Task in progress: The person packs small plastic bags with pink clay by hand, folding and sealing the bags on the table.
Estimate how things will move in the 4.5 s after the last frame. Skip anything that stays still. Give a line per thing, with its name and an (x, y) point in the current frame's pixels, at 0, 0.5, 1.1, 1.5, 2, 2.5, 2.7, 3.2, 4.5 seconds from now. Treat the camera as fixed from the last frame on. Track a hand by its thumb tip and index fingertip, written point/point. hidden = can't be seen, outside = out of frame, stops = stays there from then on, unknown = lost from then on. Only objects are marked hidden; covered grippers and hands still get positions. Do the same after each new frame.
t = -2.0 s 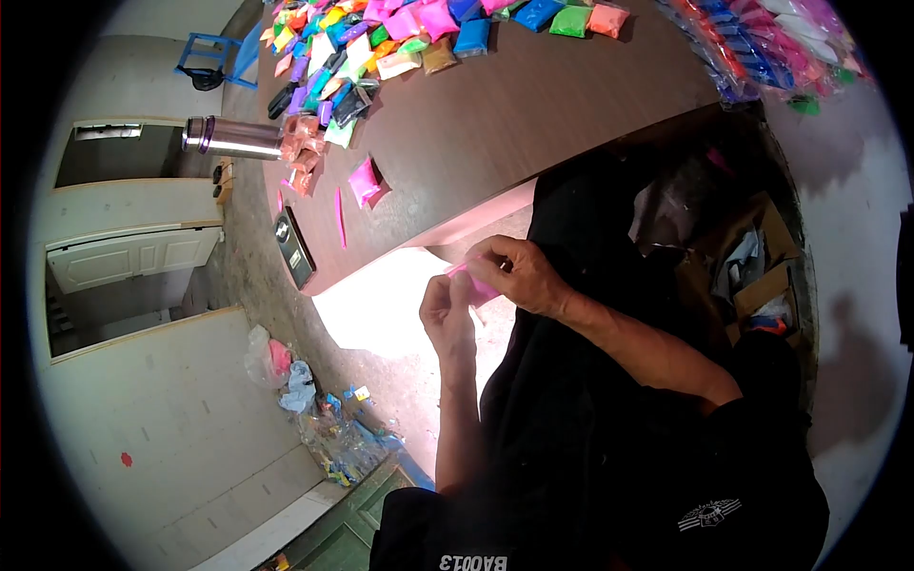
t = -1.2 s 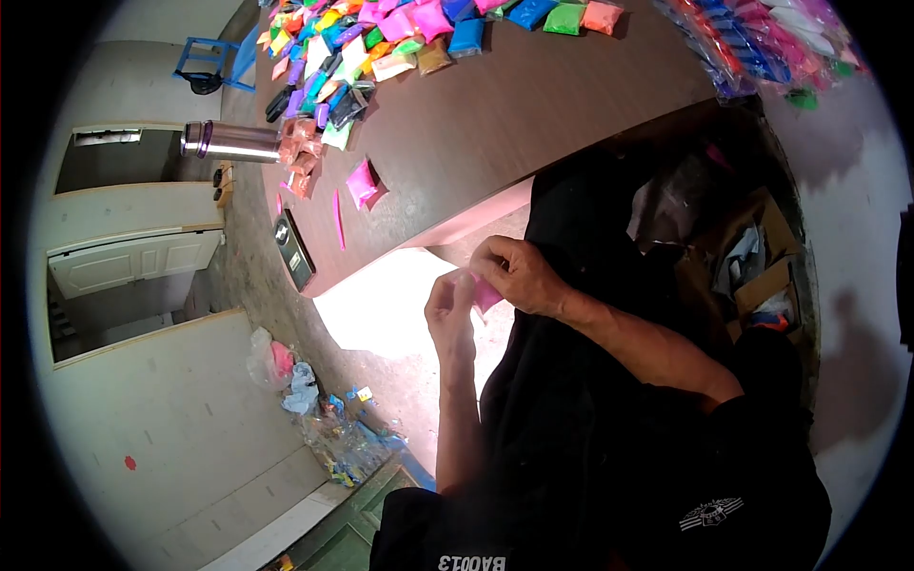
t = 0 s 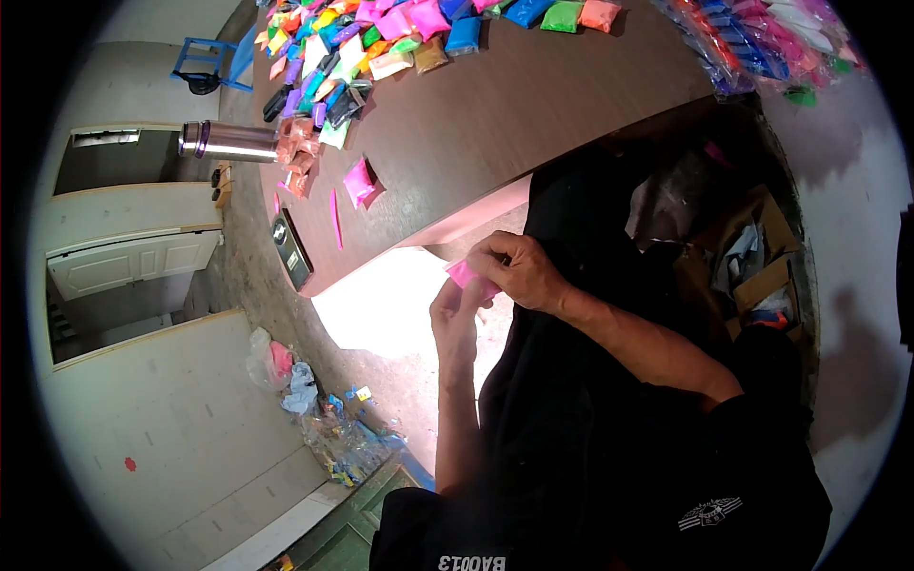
small plastic bag of pink clay: (470, 277) (466, 274) (464, 275) (470, 275) (471, 283) (465, 283) (461, 285) (450, 266) (459, 289)
left hand: (472, 278)/(480, 270) (477, 280)/(483, 269) (485, 282)/(486, 273) (473, 276)/(477, 267) (464, 277)/(469, 268) (459, 279)/(461, 272) (456, 282)/(457, 272) (413, 278)/(426, 271) (449, 282)/(450, 274)
right hand: (473, 260)/(471, 262) (470, 263)/(469, 262) (472, 263)/(468, 263) (473, 261)/(470, 261) (472, 270)/(471, 267) (472, 274)/(471, 268) (472, 275)/(469, 271) (481, 273)/(465, 263) (472, 289)/(474, 281)

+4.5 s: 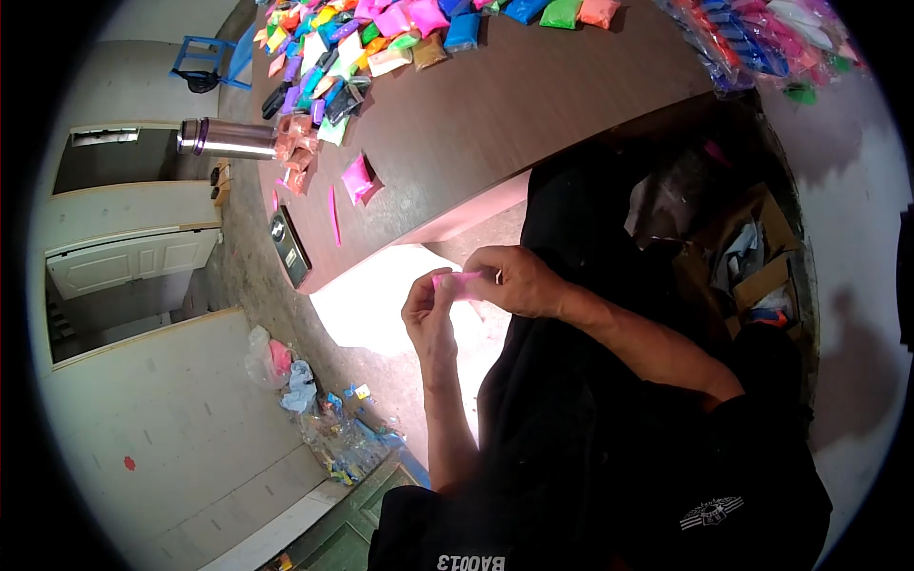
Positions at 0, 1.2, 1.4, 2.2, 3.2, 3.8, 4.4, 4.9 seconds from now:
small plastic bag of pink clay: (457, 285) (447, 278) (453, 279) (453, 281) (469, 286) (485, 278) (487, 264) (483, 257)
left hand: (447, 278)/(448, 270) (453, 277)/(454, 272) (449, 277)/(455, 272) (441, 280)/(450, 275) (459, 275)/(463, 268) (460, 263)/(468, 260) (475, 260)/(485, 258) (481, 266)/(491, 262)
right hand: (470, 285)/(472, 277) (467, 276)/(468, 274) (471, 276)/(472, 274) (471, 278)/(471, 275) (488, 286)/(488, 278) (486, 266)/(486, 260) (492, 255)/(490, 249) (490, 251)/(487, 249)

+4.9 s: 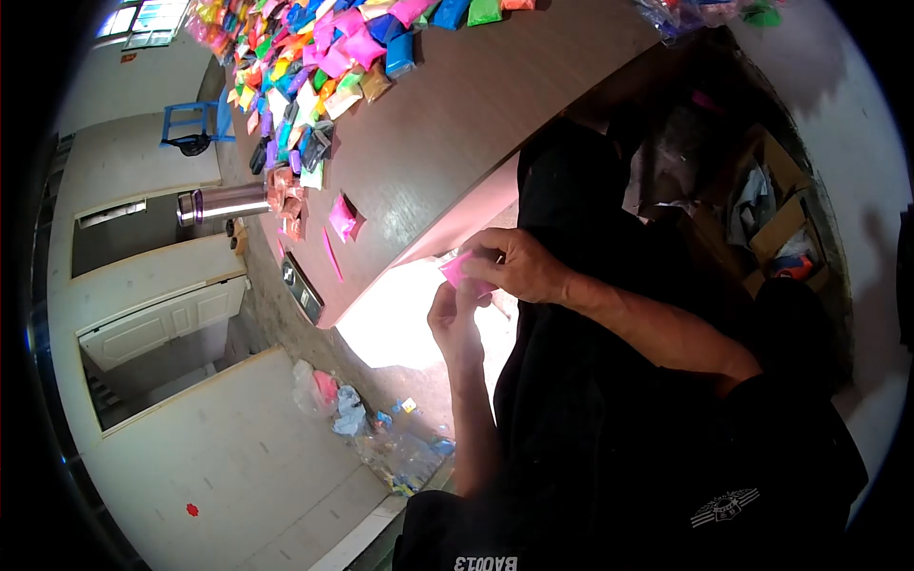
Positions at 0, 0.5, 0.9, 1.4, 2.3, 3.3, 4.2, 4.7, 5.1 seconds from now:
small plastic bag of pink clay: (463, 271) (458, 273) (459, 273) (460, 274) (465, 284) (466, 288) (455, 286) stops
left hand: (463, 280)/(475, 272) (468, 284)/(478, 279) (475, 284)/(477, 277) (467, 282)/(469, 278) (457, 284)/(462, 278) (443, 287)/(452, 280) (452, 292)/(456, 276) (461, 292)/(464, 277) (465, 293)/(465, 281)
right hand: (465, 266)/(464, 262) (465, 272)/(462, 265) (466, 274)/(463, 265) (466, 272)/(462, 264) (467, 276)/(466, 271) (462, 282)/(461, 273) stops

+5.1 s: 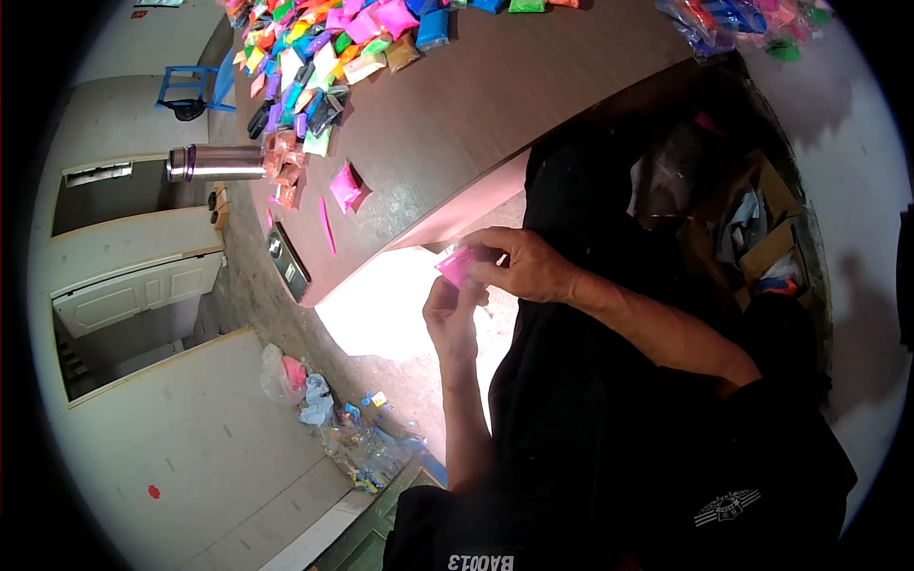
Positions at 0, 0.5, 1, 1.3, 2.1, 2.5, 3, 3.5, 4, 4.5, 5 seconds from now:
small plastic bag of pink clay: (457, 267) (465, 267) (467, 270) (471, 278) (465, 283) (416, 247) (418, 155) (403, 152) stops
left hand: (473, 277)/(472, 265) (477, 283)/(479, 271) (472, 281)/(473, 271) (464, 282)/(465, 269) (448, 272)/(454, 269) (370, 256)/(386, 245) (314, 235)/(308, 235) (307, 229)/(308, 232) stops
right hand: (475, 268)/(463, 249) (474, 267)/(466, 251) (475, 267)/(470, 258) (474, 270)/(469, 261) (461, 272)/(456, 264) (412, 229)/(412, 222) (415, 134)/(416, 121) (417, 134)/(410, 124) (421, 132)/(414, 125) (420, 130)/(416, 122) (430, 139)/(424, 129)

